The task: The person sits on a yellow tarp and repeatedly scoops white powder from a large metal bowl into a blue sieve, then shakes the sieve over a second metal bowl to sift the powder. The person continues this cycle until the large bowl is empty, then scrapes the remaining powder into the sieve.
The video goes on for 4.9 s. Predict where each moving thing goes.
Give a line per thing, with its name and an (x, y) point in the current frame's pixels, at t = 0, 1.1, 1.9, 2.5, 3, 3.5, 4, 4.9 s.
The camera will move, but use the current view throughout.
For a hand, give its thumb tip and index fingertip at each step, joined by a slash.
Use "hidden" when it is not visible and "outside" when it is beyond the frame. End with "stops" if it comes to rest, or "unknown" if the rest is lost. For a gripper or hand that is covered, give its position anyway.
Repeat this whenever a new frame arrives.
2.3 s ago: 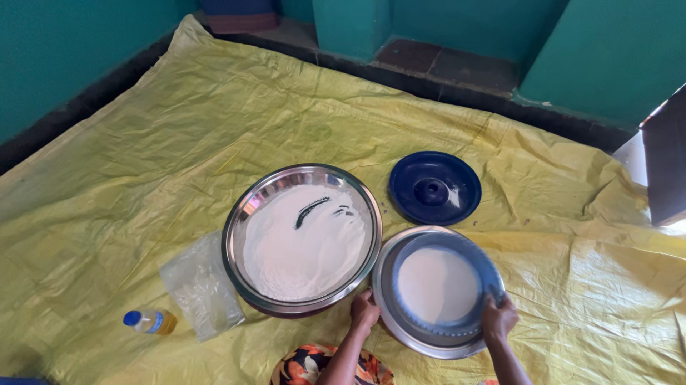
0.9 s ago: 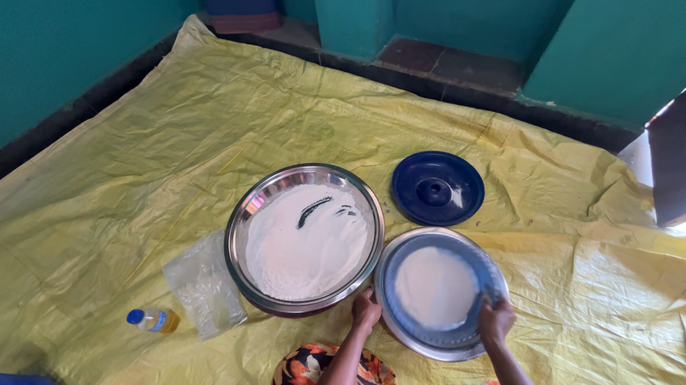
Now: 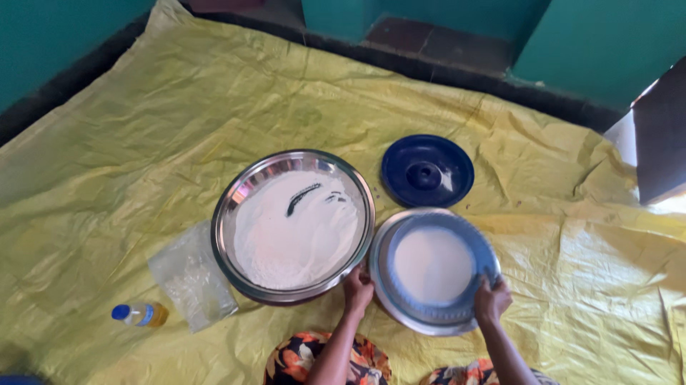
left hand: (372, 281)/(369, 266) (362, 282)/(356, 261) outside/(378, 370) (417, 348)/(395, 307) outside/(407, 368) (388, 282)/(375, 265) (362, 278)/(376, 291) (355, 277)/(377, 292)
right hand: (482, 272)/(489, 273) (484, 284)/(487, 277) (487, 287)/(489, 284) (487, 284)/(493, 285) (490, 276)/(490, 271) (493, 277)/(493, 273) (484, 283)/(487, 276) (484, 286)/(487, 279)

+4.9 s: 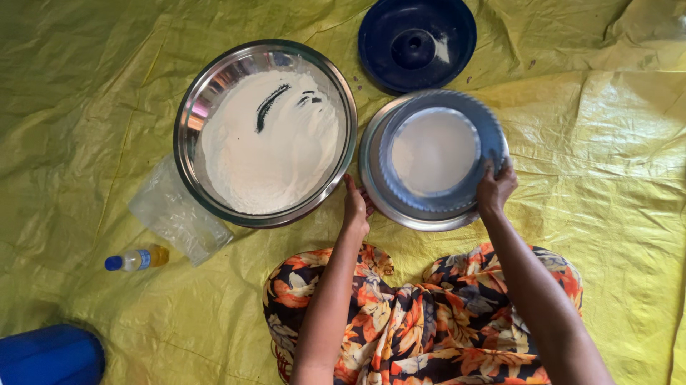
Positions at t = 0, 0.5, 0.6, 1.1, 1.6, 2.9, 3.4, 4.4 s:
blue plastic sieve: (441, 152) (437, 140) (428, 143) (430, 148) (446, 144) (432, 156) stops
left hand: (345, 176)/(372, 185) (386, 174)/(385, 173) (376, 171)/(381, 173) (365, 169)/(368, 162) (354, 170)/(362, 152) (353, 168)/(365, 159) (357, 166)/(373, 157) (371, 167)/(367, 158)
right hand: (487, 161)/(491, 153) (470, 172)/(472, 168) (463, 171)/(465, 168) (472, 168)/(475, 164) (486, 164)/(493, 155) (487, 162)/(491, 153) (482, 162)/(492, 155) (497, 161)/(493, 163)

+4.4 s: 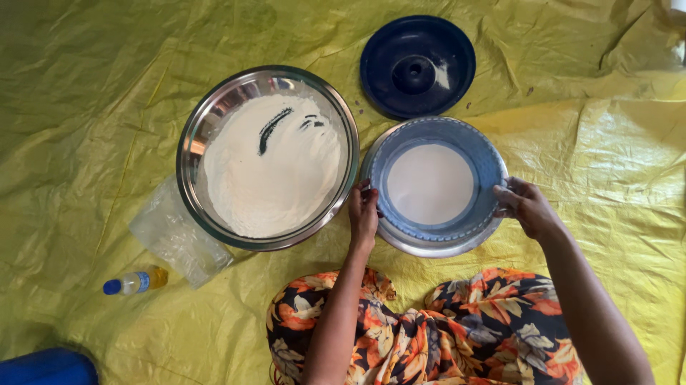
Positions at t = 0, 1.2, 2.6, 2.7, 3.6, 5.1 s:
blue plastic sieve: (435, 180) (421, 37) (524, 12) (520, 20) (298, 103) (310, 153)
large steel bowl of white powder: (267, 157) (267, 157) (267, 157) (267, 157) (279, 162) (280, 161)
left hand: (375, 191)/(371, 182) (364, 182)/(357, 175) (368, 188)/(359, 180) (369, 190)/(359, 179) (224, 230)/(224, 231) (216, 231)/(224, 216)
right hand: (499, 187)/(495, 188) (462, 71)/(465, 60) (506, 71)/(516, 74) (510, 76)/(524, 79) (348, 125)/(347, 99) (331, 157)/(309, 144)

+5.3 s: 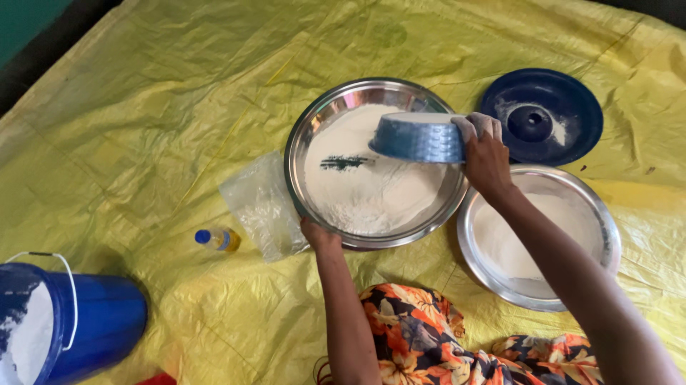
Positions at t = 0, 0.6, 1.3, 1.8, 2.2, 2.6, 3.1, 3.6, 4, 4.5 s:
blue plastic sieve: (422, 137) (439, 125) (419, 150) (411, 163) (397, 164) (398, 165) (399, 160) (410, 163) (539, 208) (554, 233)
left hand: (304, 209)/(309, 195) (301, 209)/(305, 199) (311, 200)/(312, 193) (295, 217)/(306, 206) (295, 209)/(290, 215) (321, 187)/(319, 178) (302, 206)/(313, 190) (316, 203)/(307, 196) (447, 210)/(424, 200) (508, 272)/(502, 263)
right hand: (459, 149)/(456, 119) (481, 151)/(490, 122) (463, 184)/(466, 167) (456, 189)/(450, 175) (440, 192)/(434, 185) (436, 192)/(420, 191) (433, 191)/(424, 190) (450, 200)/(445, 190) (562, 253)/(553, 246) (563, 280)/(559, 273)

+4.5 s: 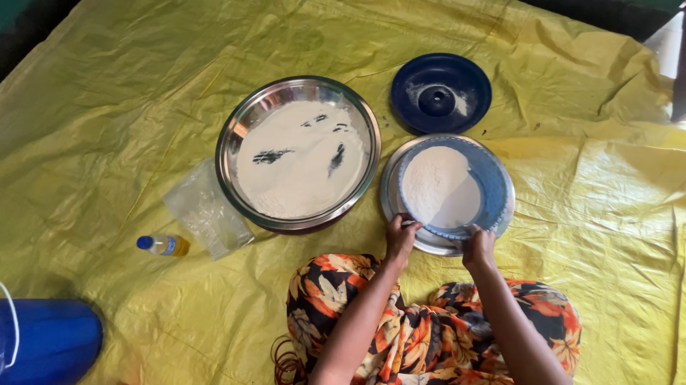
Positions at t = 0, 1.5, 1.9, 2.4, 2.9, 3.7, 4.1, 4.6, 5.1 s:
left hand: (420, 225)/(416, 219) (372, 204)/(375, 211) (370, 204)/(371, 211) (364, 203)/(372, 208) (398, 192)/(385, 181) (373, 201)/(382, 206) (394, 214)/(392, 200) (389, 219)/(390, 204) (385, 217)/(387, 205)
right hand: (470, 227)/(467, 222) (501, 192)/(498, 193) (498, 192)/(496, 195) (493, 197)/(493, 202) (501, 194)/(498, 196) (495, 194)/(491, 197) (501, 194)/(496, 198) (499, 193)/(497, 194) (497, 196)/(496, 200)

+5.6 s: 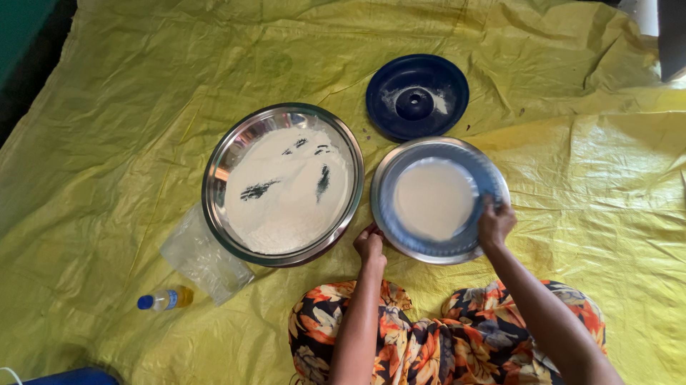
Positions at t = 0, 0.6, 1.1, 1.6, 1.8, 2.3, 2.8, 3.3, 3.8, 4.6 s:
blue plastic sieve: (441, 198) (434, 201) (433, 203) (448, 185) (439, 185) (435, 201) (444, 197) (445, 195) (445, 192) (435, 199)
left hand: (378, 235)/(378, 222) (376, 231)/(376, 221) (375, 229)/(375, 222) (393, 219)/(376, 211) (408, 221)/(388, 210) (386, 220)/(373, 213) (360, 218)/(372, 219) (357, 219)/(373, 221) stops
right hand: (490, 194)/(488, 197) (485, 197)/(483, 203) (483, 197)/(483, 202) (494, 199)/(494, 203) (478, 206)/(486, 206) (482, 204)/(486, 188) (492, 211)/(502, 193) (489, 215)/(499, 198) (486, 214)/(492, 197) (478, 209)/(488, 194)

